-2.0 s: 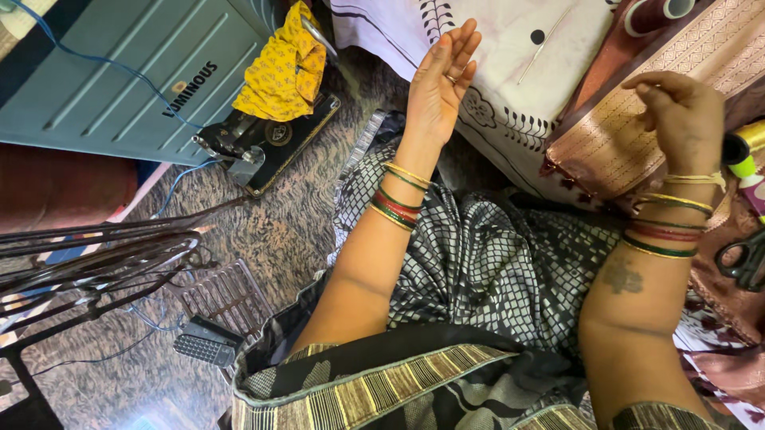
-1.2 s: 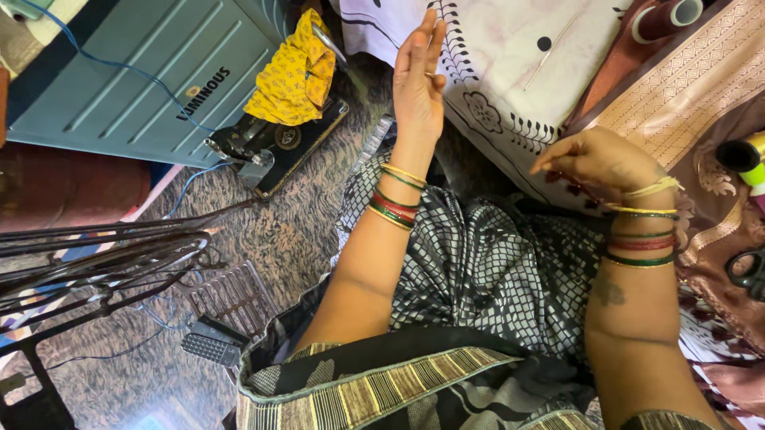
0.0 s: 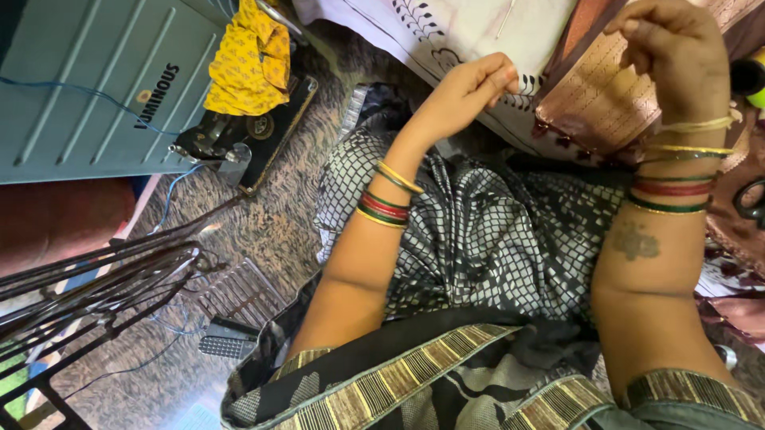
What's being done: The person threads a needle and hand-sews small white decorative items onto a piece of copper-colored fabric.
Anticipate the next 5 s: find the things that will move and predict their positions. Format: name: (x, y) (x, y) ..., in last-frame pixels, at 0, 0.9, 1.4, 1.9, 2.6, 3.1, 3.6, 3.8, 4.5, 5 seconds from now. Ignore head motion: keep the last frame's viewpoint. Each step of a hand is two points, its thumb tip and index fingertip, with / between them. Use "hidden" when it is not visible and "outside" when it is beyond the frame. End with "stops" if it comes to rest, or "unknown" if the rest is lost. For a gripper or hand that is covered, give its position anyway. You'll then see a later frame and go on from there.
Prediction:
maroon thread: (508, 81) (503, 87) (508, 40) (498, 77) (513, 41) (525, 82) (505, 25) (508, 82) (487, 59) (510, 75)
left hand: (508, 68)/(510, 81) (483, 44)/(512, 74) (478, 44)/(508, 50) (492, 38)/(507, 66) (490, 29)/(524, 41) (491, 30)/(534, 65) (457, 25)/(513, 56) (480, 34)/(520, 82) (471, 34)/(500, 50) (498, 51)/(521, 60)
right hand: (623, 32)/(607, 35) (531, 57)/(524, 56) (523, 76)/(516, 75) (533, 56)/(525, 56) (546, 63)/(539, 56) (561, 52)/(552, 48) (532, 71)/(522, 70) (539, 51)/(534, 50) (530, 56)/(521, 56) (534, 44)/(531, 44)

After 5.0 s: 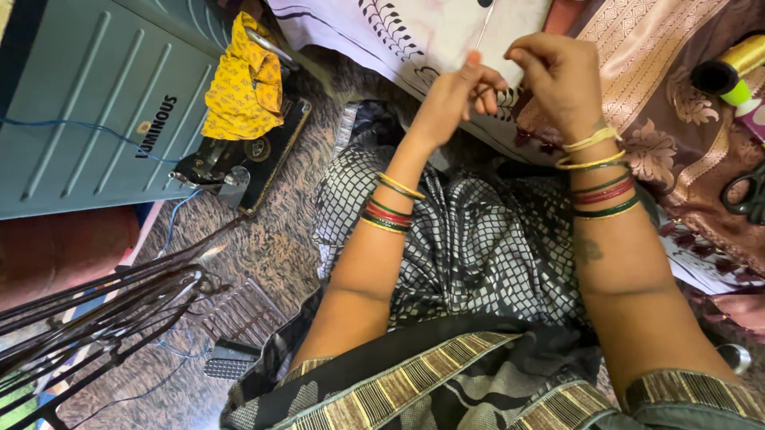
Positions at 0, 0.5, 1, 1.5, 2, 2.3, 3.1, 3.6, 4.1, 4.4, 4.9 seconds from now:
maroon thread: (491, 84) (489, 67) (491, 71) (468, 72) (482, 62) (514, 58) (456, 21) (452, 18) (487, 45) (522, 53) (521, 72)
left hand: (476, 62)/(502, 68) (444, 53)/(497, 64) (501, 64)/(488, 77) (468, 60)/(472, 78) (481, 46)/(488, 65) (513, 50)/(517, 72) (399, 32)/(459, 9) (426, 41)/(458, 14) (477, 45)/(496, 34) (469, 29)/(528, 38) (467, 60)/(533, 67)
right hand: (511, 53)/(509, 52) (519, 49)/(516, 48) (518, 42)/(521, 35) (529, 29)/outside outside (604, 26)/outside (484, 91)/(479, 86) (487, 86)/(483, 83) (505, 75)/(496, 70) (556, 45)/(547, 29) (536, 106)/(529, 103)

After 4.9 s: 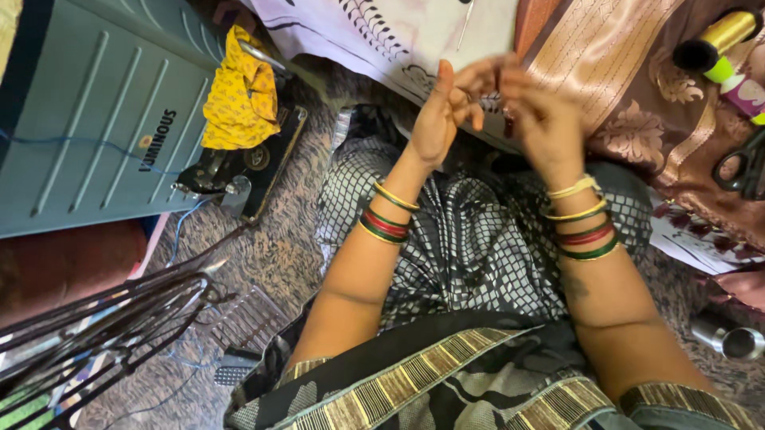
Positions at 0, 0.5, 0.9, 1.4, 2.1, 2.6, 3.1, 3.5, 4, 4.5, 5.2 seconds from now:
maroon thread: (496, 75) (454, 110) (450, 132) (437, 126) (444, 127) (426, 118) (422, 112) (421, 113) (433, 129) (450, 144) (434, 116)
left hand: (442, 66)/(506, 70) (402, 105)/(460, 108) (406, 135)/(454, 130) (435, 133)/(445, 116) (407, 116)/(444, 126) (389, 107)/(433, 114) (409, 122)/(430, 106) (403, 120)/(427, 107) (429, 129)/(441, 128) (446, 129)/(458, 134) (425, 124)/(442, 110)
right hand: (515, 107)/(508, 105) (471, 152)/(465, 146) (459, 161)/(450, 154) (446, 162)/(442, 157) (460, 140)/(458, 135) (441, 162)/(434, 158) (437, 164)/(433, 156) (437, 161)/(434, 152) (453, 142)/(448, 137) (480, 119)/(476, 117) (444, 161)/(441, 155)

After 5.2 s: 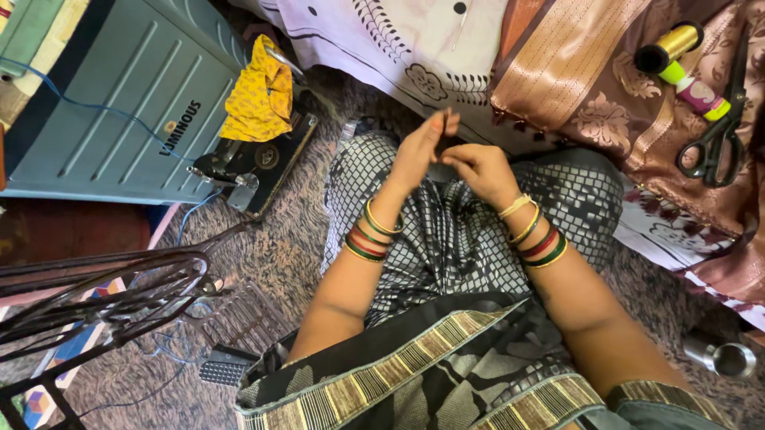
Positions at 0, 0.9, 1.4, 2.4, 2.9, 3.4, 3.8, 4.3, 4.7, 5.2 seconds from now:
maroon thread: (445, 122) (446, 131) (455, 154) (464, 161) (458, 134) (446, 121) (454, 157) (462, 165) (458, 161) (456, 163)
left hand: (437, 125)/(451, 118) (438, 132)/(450, 127) (442, 130)/(461, 151) (435, 129)/(474, 156) (420, 121)/(462, 129) (411, 120)/(451, 118) (437, 133)/(462, 165) (458, 148)/(477, 166) (458, 148)/(464, 160) (456, 144)/(464, 164)
right hand: (452, 163)/(449, 158) (458, 161)/(449, 154) (478, 140)/(472, 135) (486, 131)/(481, 129) (474, 145)/(469, 133) (455, 165)/(451, 160) (484, 141)/(483, 138) (503, 128)/(500, 128) (489, 137)/(484, 135) (481, 136)/(476, 137)

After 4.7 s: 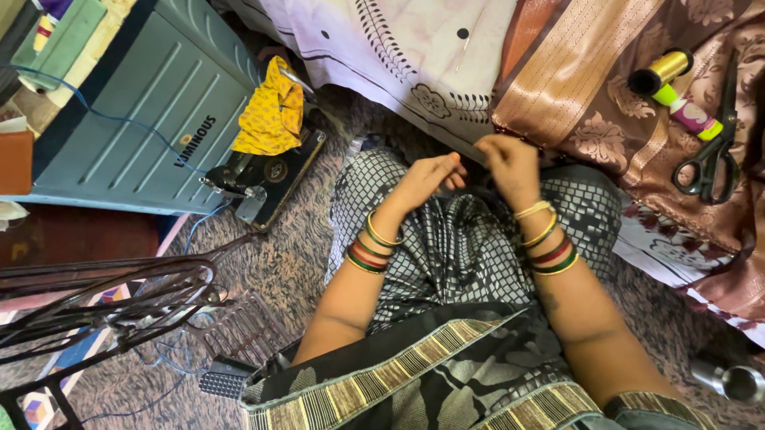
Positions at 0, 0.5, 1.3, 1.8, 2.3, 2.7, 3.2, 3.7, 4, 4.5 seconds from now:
maroon thread: (455, 171) (454, 173) (431, 127) (435, 139) (437, 139) (434, 125) (438, 131) (437, 137) (453, 143) (445, 138)
left hand: (456, 159)/(462, 170) (453, 154)/(462, 175) (418, 130)/(436, 119) (437, 139)/(440, 133) (442, 148)/(442, 137) (423, 132)/(440, 118) (433, 136)/(441, 122) (442, 143)/(443, 132) (427, 135)/(455, 137) (414, 128)/(453, 134)
right hand: (485, 147)/(481, 146) (477, 147)/(473, 148) (433, 182)/(432, 178) (435, 181)/(431, 175) (445, 172)/(443, 165) (445, 176)/(442, 170) (448, 174)/(442, 169) (447, 172)/(444, 166) (473, 154)/(464, 144) (457, 163)/(457, 157)

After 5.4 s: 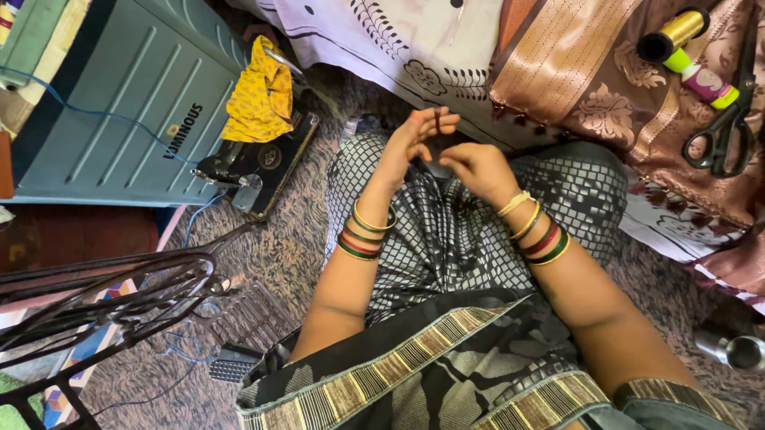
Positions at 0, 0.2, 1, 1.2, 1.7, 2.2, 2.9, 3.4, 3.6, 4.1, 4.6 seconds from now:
maroon thread: (438, 122) (452, 164) (443, 141) (458, 148) (455, 142) (453, 135) (454, 153) (460, 157) (451, 129) (445, 123) (444, 122)
left hand: (414, 116)/(444, 118) (436, 127)/(462, 163) (433, 128)/(452, 135) (427, 124)/(463, 143) (422, 124)/(462, 138) (419, 120)/(458, 130) (445, 132)/(465, 150) (453, 133)/(469, 159) (418, 116)/(458, 126) (409, 118)/(450, 117) (420, 128)/(447, 119)
right hand: (445, 163)/(444, 157) (477, 132)/(475, 129) (457, 147)/(456, 143) (485, 130)/(484, 126) (471, 140)/(473, 133) (464, 149)/(464, 141) (473, 138)/(472, 134) (487, 129)/(486, 126) (456, 154)/(457, 146) (457, 156)/(456, 151) (450, 163)/(449, 158)

